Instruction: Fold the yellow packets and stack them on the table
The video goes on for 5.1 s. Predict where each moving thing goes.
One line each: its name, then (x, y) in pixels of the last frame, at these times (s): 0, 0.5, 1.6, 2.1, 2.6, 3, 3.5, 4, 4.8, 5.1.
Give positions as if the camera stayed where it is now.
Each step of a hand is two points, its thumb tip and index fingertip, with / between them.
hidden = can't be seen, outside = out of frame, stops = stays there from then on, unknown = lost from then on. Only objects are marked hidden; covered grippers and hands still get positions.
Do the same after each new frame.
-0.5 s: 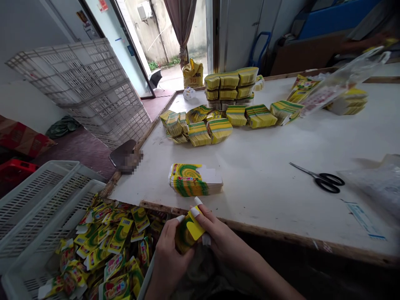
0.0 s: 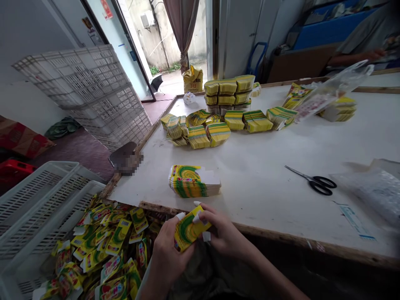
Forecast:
yellow-green packet: (191, 228) (136, 219) hidden hidden hidden hidden hidden hidden hidden hidden
yellow-green packet: (191, 175) (188, 173) (179, 223) (190, 227) (204, 235) (198, 228) (194, 234) (136, 236) stops
yellow-green packet: hidden hidden (191, 175) (191, 175) (191, 175) (191, 175) (191, 175) (187, 174) (155, 235) (176, 222)
left hand: (192, 238)/(183, 216) (142, 236)/(124, 228) (175, 226)/(175, 221) (198, 249)/(186, 214) (205, 249)/(200, 223) (197, 241)/(188, 215) (198, 245)/(192, 220) (140, 240)/(118, 236) (144, 225)/(156, 218) (169, 229)/(170, 220)
right hand: (204, 235)/(194, 219) (203, 180)/(197, 169) (189, 235)/(194, 231) (200, 232)/(193, 223) (201, 227)/(189, 218) (205, 230)/(192, 212) (208, 237)/(199, 235) (203, 184)/(196, 173) (175, 271)/(173, 236) (188, 234)/(188, 227)

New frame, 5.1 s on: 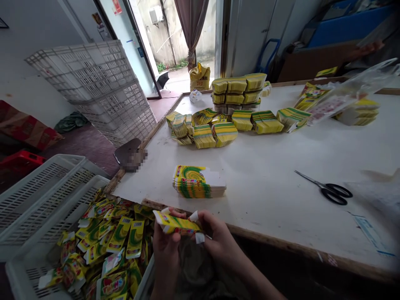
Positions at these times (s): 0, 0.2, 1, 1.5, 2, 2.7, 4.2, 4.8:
yellow-green packet: (178, 223) (184, 224) (202, 238) (197, 240) (194, 238) hidden hidden hidden
yellow-green packet: (196, 176) (196, 176) (196, 176) (196, 176) (196, 176) (192, 175) (172, 234) (181, 222)
left hand: (171, 231)/(172, 221) (168, 229)/(169, 217) (202, 251)/(196, 224) (204, 245)/(190, 214) (194, 249)/(189, 227) unknown
right hand: (191, 237)/(190, 229) (204, 226)/(199, 228) (197, 231)/(188, 217) (204, 248)/(189, 218) (209, 241)/(193, 229) (208, 186)/(203, 169) (192, 242)/(191, 216) (192, 233)/(191, 228)

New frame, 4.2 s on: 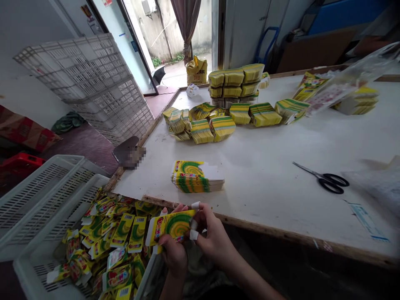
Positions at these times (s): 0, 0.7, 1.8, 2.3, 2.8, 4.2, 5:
yellow-green packet: (172, 227) (181, 216) (202, 232) (192, 228) (189, 224) (133, 234) (133, 234)
yellow-green packet: (194, 171) (194, 171) (194, 171) (194, 171) (194, 171) (182, 216) (186, 243)
left hand: (162, 223)/(172, 205) (173, 221)/(176, 216) (203, 245)/(199, 220) (194, 236)/(189, 216) (190, 235)/(178, 212) (180, 220)/(180, 210) (168, 248)/(178, 215)
right hand: (191, 234)/(191, 210) (191, 226)/(190, 221) (197, 227)/(191, 207) (203, 230)/(191, 214) (198, 233)/(194, 206) (193, 229)/(193, 219) (210, 233)/(200, 239)

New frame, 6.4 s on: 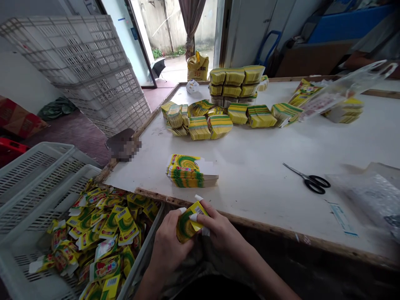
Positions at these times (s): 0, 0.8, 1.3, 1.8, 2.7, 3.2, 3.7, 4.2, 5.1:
yellow-green packet: (191, 223) (105, 231) stops
yellow-green packet: (189, 165) (187, 164) (168, 197) (178, 211) (205, 220) (202, 222) (194, 222) (148, 210) (121, 223)
yellow-green packet: hidden hidden (189, 164) (189, 164) (189, 164) (189, 164) (189, 164) (189, 164) (172, 216)
left hand: (190, 232)/(187, 211) (144, 226)/(128, 216) (167, 217)/(172, 192) (172, 215)/(176, 202) (210, 234)/(201, 205) (203, 233)/(198, 202) (198, 233)/(196, 206) (156, 213)/(152, 203) (169, 206)/(175, 208)
right hand: (202, 226)/(191, 217) (202, 171)/(196, 160) (190, 205)/(184, 187) (187, 224)/(187, 209) (209, 209)/(197, 200) (204, 222)/(195, 203) (206, 226)/(197, 221) (194, 199)/(198, 177) (179, 240)/(183, 213)

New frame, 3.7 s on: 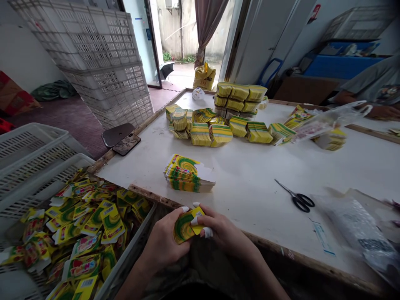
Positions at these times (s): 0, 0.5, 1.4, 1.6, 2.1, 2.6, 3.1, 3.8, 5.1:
yellow-green packet: (188, 225) (143, 207) (114, 218) stops
yellow-green packet: (188, 167) (188, 167) (166, 216) (180, 212) (186, 222) (197, 225) (194, 218) (183, 218) hidden
yellow-green packet: hidden hidden (188, 166) (188, 166) (188, 166) (188, 166) (188, 166) (188, 166) (170, 212)
left hand: (189, 237)/(190, 210) (151, 211)/(147, 201) (164, 205)/(169, 209) (189, 217)/(180, 206) (190, 248)/(184, 203) (191, 242)/(195, 220) (187, 232)/(186, 206) (182, 230)/(183, 206) unknown
right hand: (199, 230)/(190, 224) (190, 201)/(196, 180) (171, 242)/(176, 215) (187, 224)/(187, 215) (193, 240)/(186, 236) (190, 221)/(187, 202) (202, 221)/(194, 205) (192, 221)/(187, 201) (175, 230)/(179, 217)

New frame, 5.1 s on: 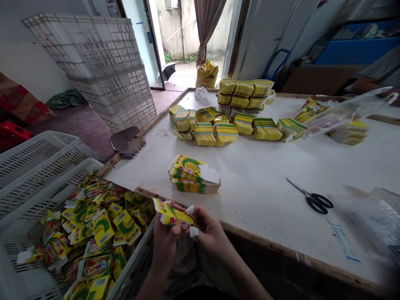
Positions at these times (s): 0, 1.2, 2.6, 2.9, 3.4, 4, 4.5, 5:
yellow-green packet: (175, 216) (197, 229) (92, 272) stops
yellow-green packet: (194, 168) (194, 168) (188, 166) (171, 217) (179, 218) (170, 223) (184, 232) (199, 226)
right hand: (181, 235)/(185, 221) (195, 231)/(190, 207) (203, 180)/(198, 164) (188, 233)/(187, 205) (190, 228)/(190, 219) (182, 239)/(178, 233) (203, 225)/(192, 224) (206, 220)/(196, 213)

